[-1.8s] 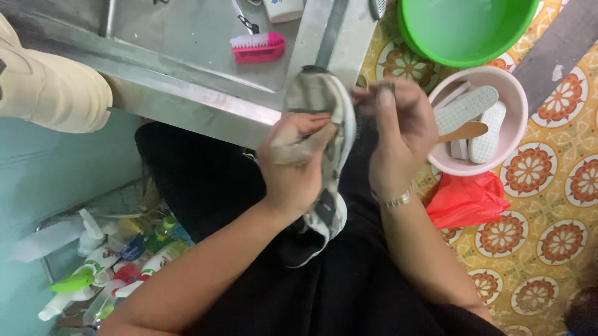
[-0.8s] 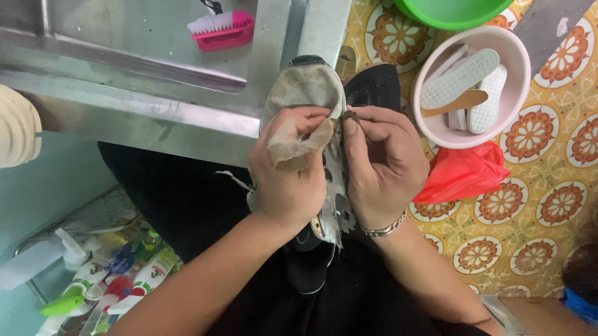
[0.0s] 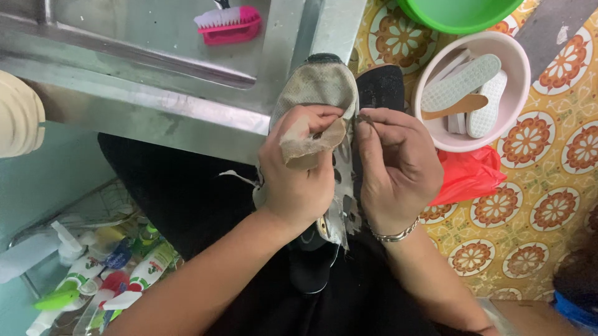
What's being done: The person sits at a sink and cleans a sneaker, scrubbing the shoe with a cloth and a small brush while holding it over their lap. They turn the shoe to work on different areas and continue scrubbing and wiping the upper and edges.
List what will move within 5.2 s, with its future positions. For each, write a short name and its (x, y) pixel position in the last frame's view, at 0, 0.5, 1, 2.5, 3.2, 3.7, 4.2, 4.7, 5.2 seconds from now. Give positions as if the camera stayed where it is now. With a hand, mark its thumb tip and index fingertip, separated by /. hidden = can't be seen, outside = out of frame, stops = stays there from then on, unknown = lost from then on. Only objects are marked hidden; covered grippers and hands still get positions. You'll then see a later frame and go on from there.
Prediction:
small razor blade: (361, 119) (353, 118) (365, 119) (370, 104) (370, 119) (366, 121) (364, 124) (364, 131) (369, 139)
left hand: (332, 126)/(334, 123) (336, 128)/(332, 124) (333, 131)/(333, 125) (330, 128)/(325, 127) (337, 131)/(346, 118) (335, 133)/(343, 119) (337, 135)/(342, 122) (338, 134)/(343, 123) (344, 134)/(346, 127)
right hand: (365, 125)/(368, 131) (358, 123)/(367, 126) (368, 125)/(371, 141) (376, 109)/(370, 124) (374, 127)/(377, 136) (370, 128)/(375, 143) (369, 130)/(378, 143) (368, 138)/(373, 148) (368, 145)/(376, 159)

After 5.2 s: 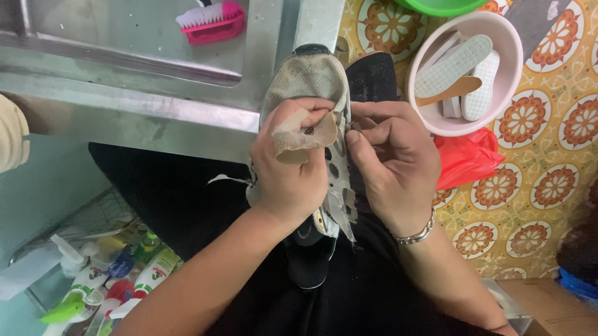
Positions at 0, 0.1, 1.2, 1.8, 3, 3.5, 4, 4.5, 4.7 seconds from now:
worn grey and white sneaker: (308, 161) (308, 161) (259, 183) (274, 174) (276, 157) (273, 165) (286, 157) (295, 143) (298, 144)
small razor blade: (352, 126) (353, 126) (242, 37) (294, 37) (340, 18) (366, 121) (349, 136) (353, 114) (346, 115)
left hand: (325, 123)/(327, 115) (324, 122)/(326, 115) (253, 161)/(240, 157) (295, 228)/(272, 201) (288, 129)/(281, 95) (310, 138)/(292, 141) (308, 143)/(282, 143) (321, 122)/(308, 123) (315, 123)/(305, 123)
right hand: (352, 133)/(360, 146) (354, 134)/(362, 147) (242, 47)/(252, 61) (289, 48)/(295, 62) (347, 31)/(344, 35) (368, 125)/(364, 124) (349, 144)/(348, 144) (356, 127)/(355, 124) (349, 128)/(357, 108)

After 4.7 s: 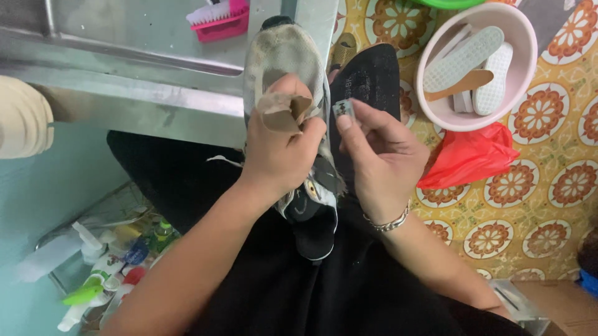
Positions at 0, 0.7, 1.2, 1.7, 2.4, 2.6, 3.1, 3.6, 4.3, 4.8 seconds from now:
worn grey and white sneaker: (295, 136) (300, 140) (298, 139) (299, 137) (295, 135) (295, 136) (295, 144) (287, 153) (264, 159) (257, 156)
small razor blade: (343, 109) (333, 113) (328, 120) (333, 112) (332, 125) (333, 120) (364, 104) (331, 86) (309, 20) (298, 23)
left hand: (312, 116)/(302, 116) (317, 127)/(301, 130) (315, 128)/(299, 127) (315, 128)/(299, 128) (314, 128)/(294, 129) (313, 128)/(295, 129) (314, 139)/(294, 139) (307, 147)/(269, 150) (275, 153)/(244, 164) (267, 147)/(244, 116)
right hand: (346, 121)/(355, 103) (337, 122)/(343, 112) (332, 129)/(336, 119) (336, 124)/(343, 110) (335, 139)/(339, 129) (338, 131)/(343, 120) (368, 108)/(360, 106) (325, 122)/(333, 88) (310, 28)/outside (314, 49)/(313, 29)

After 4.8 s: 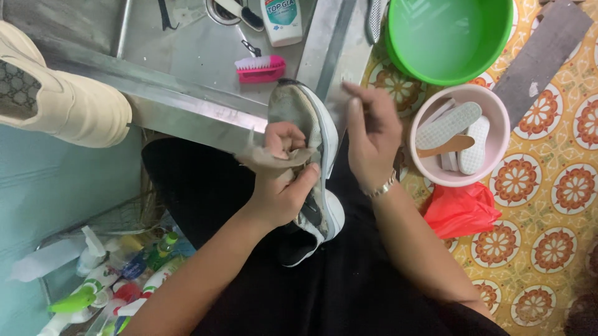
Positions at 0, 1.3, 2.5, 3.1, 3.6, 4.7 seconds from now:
worn grey and white sneaker: (306, 171) (313, 170) (316, 164) (325, 165) (331, 165) (334, 167)
small razor blade: (345, 80) (370, 83) hidden hidden hidden hidden
left hand: (315, 165)/(301, 139) (342, 177)/(326, 189) (337, 158)/(334, 144) (342, 150)/(329, 144) (349, 157)/(349, 140) (363, 131)/(337, 126)
right hand: (354, 98)/(355, 85) (362, 90)/(367, 92) (349, 146)/(363, 116) (353, 144)/(375, 110) (360, 143)/(377, 109) (352, 146)/(378, 104)

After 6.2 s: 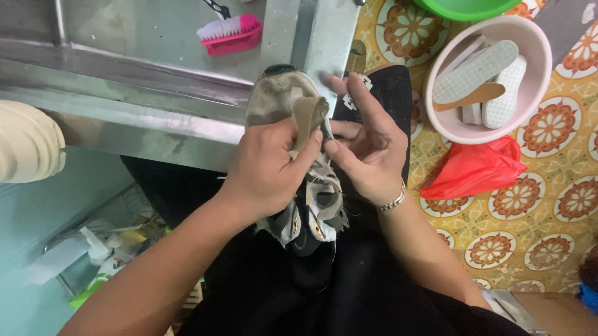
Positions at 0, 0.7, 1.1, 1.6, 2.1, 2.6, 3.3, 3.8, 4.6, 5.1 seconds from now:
worn grey and white sneaker: (299, 173) (301, 173) (298, 182) (259, 204) (292, 177) (293, 170) (285, 173) stops
small razor blade: hidden hidden hidden hidden (386, 150) (354, 159) (326, 163) (318, 162) (318, 161) (322, 165)
left hand: (320, 135)/(319, 137) (327, 171)/(304, 152) (333, 206)/(317, 183) (278, 216)/(258, 188) (314, 166)/(295, 158) (304, 161)/(280, 166) (296, 165)/(275, 168) (298, 167)/(281, 165) (299, 166)/(274, 168) (303, 168)/(265, 172)
right hand: (328, 143)/(356, 75) (331, 144)/(354, 81) (324, 153)/(356, 87) (288, 181)/(330, 107) (385, 165)/(385, 149) (356, 171)/(365, 164) (326, 176)/(333, 161) (322, 172)/(327, 157) (320, 170)/(324, 157) (320, 180)/(341, 145)

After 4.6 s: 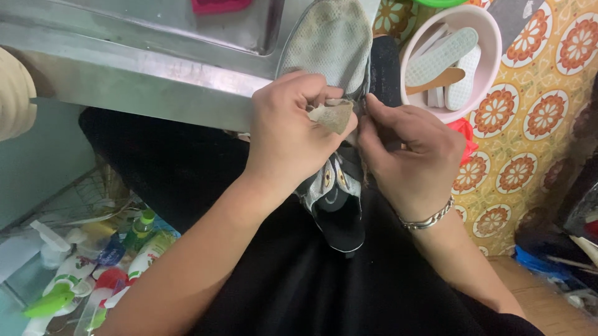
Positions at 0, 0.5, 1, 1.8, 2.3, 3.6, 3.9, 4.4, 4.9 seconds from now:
small razor blade: (363, 105) (370, 109) (367, 104) (361, 110) (362, 113) (369, 113) (388, 109) (372, 115) (374, 117)
left hand: (348, 109)/(320, 112) (353, 110)/(311, 116) (353, 113)/(319, 116) (351, 113)/(323, 115) (348, 114)/(333, 108) (349, 117)/(333, 111) (342, 120)/(329, 114) (354, 119)/(334, 112) (356, 116)/(340, 104)
right hand: (365, 116)/(372, 100) (368, 126)/(392, 85) (374, 116)/(380, 113) (368, 118)/(373, 115) (367, 119)/(373, 116) (376, 122)/(377, 128) (394, 119)/(395, 123) (374, 120)/(376, 128) (376, 125)/(378, 131)

